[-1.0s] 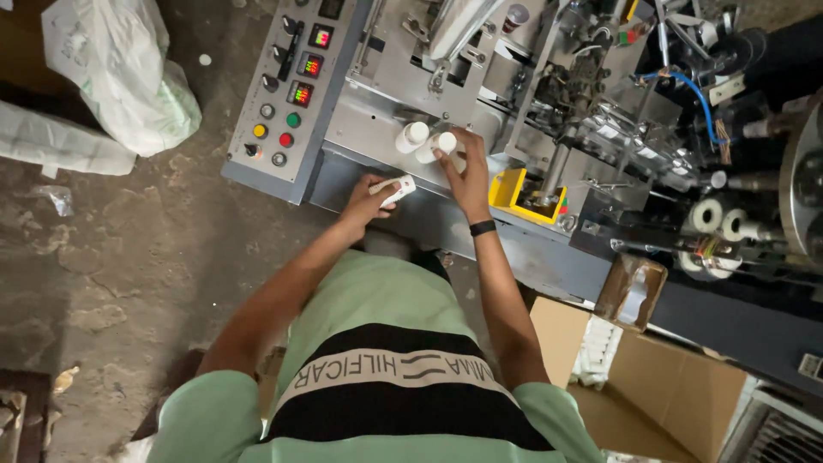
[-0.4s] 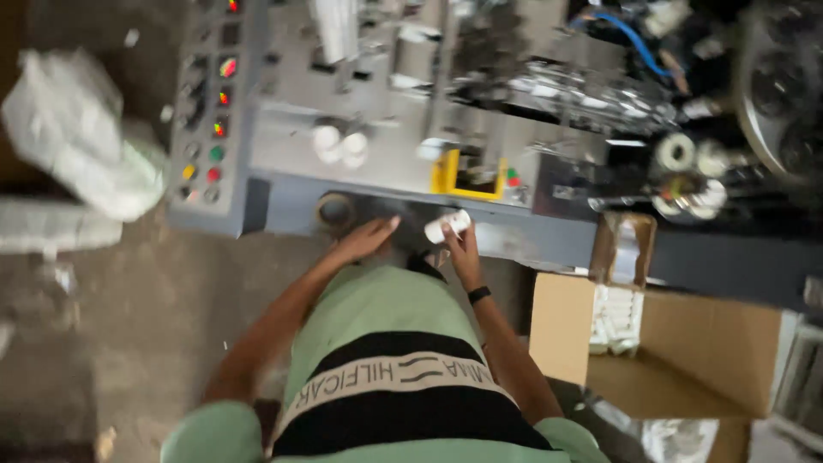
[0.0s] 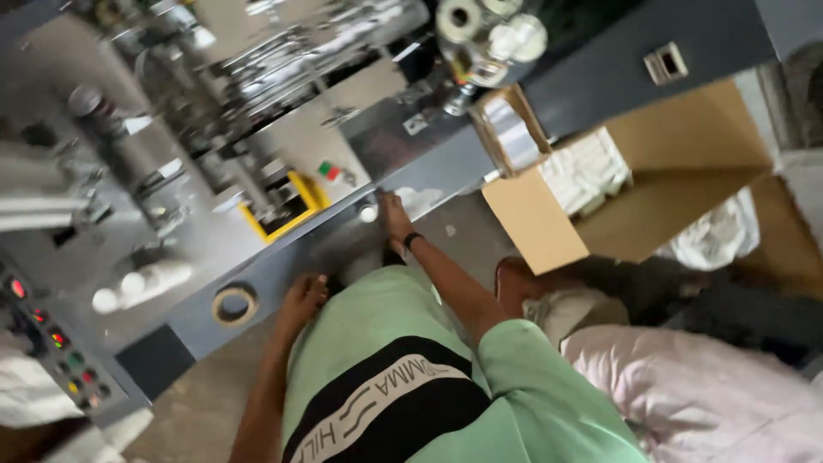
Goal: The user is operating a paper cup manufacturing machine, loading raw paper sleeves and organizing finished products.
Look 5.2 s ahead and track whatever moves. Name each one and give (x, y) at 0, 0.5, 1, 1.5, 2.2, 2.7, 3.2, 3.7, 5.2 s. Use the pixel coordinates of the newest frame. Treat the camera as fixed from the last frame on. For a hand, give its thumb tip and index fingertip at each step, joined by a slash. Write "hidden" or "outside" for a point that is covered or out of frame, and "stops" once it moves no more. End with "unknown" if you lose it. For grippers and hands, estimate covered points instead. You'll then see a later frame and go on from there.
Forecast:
tall stack of white paper cups: (157, 277) (157, 277) (157, 277) (157, 277) (157, 277) (157, 277) (153, 271) (232, 285) hidden
clear plastic sleeve: hidden (503, 117) (434, 142) (405, 183) (261, 258) (161, 343) (90, 319) (200, 308) hidden
left hand: (324, 279)/(326, 279) (368, 244)/(365, 248) (414, 186)/(393, 167) (364, 206)/(366, 202) (264, 285)/(266, 283) (141, 355)/(139, 353) (118, 348)/(106, 341) (213, 316)/(199, 298) (380, 204)/(374, 194)
right hand: (385, 209)/(382, 187) (515, 131)/(523, 126) (429, 153)/(424, 155) (447, 161)/(443, 156) (263, 252)/(260, 233) (196, 339)/(204, 339) (118, 313)/(108, 304) (200, 355)/(196, 345) outside

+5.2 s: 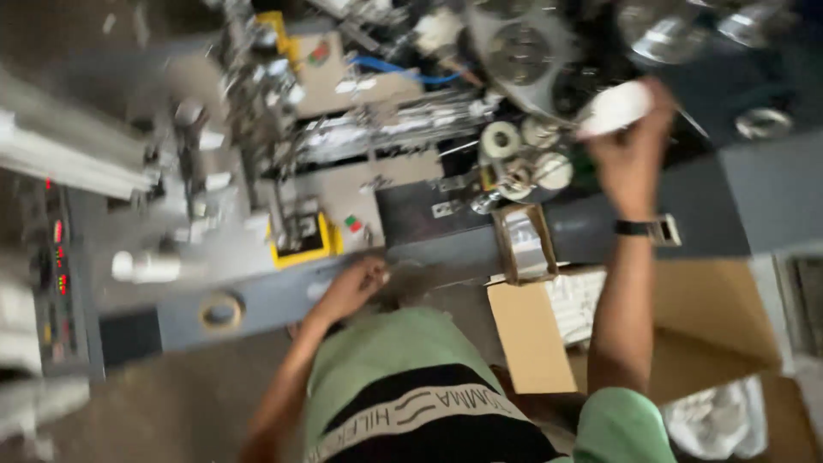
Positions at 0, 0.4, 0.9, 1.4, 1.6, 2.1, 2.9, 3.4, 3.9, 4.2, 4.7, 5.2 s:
stack of white paper cups: (615, 108) (399, 243) (367, 288) (205, 267) (187, 255) (153, 268) (158, 279) stops
clear plastic sleeve: hidden hidden hidden hidden hidden hidden hidden (515, 243) (386, 277) (350, 281) (190, 356) (169, 386)
left hand: (388, 281)/(386, 270) (368, 240)/(398, 253) (297, 352)/(298, 356) (212, 392)/(216, 388) (196, 399)/(201, 397) (211, 374)/(213, 378) (316, 355)/(310, 354) (356, 325)/(350, 323) (384, 277)/(371, 256) (319, 304)/(324, 297) (187, 356)/(176, 366) (155, 376)/(163, 377)
right hand: (574, 141)/(621, 96) (393, 264)/(389, 230) (351, 296)/(353, 278) (173, 299)/(167, 272) (161, 287)/(155, 257) (117, 287)/(118, 261) (406, 280)/(411, 263) (520, 249)/(529, 249) (391, 284)/(383, 275) (386, 267)/(379, 255) (197, 368)/(201, 353) (174, 383)/(182, 381)

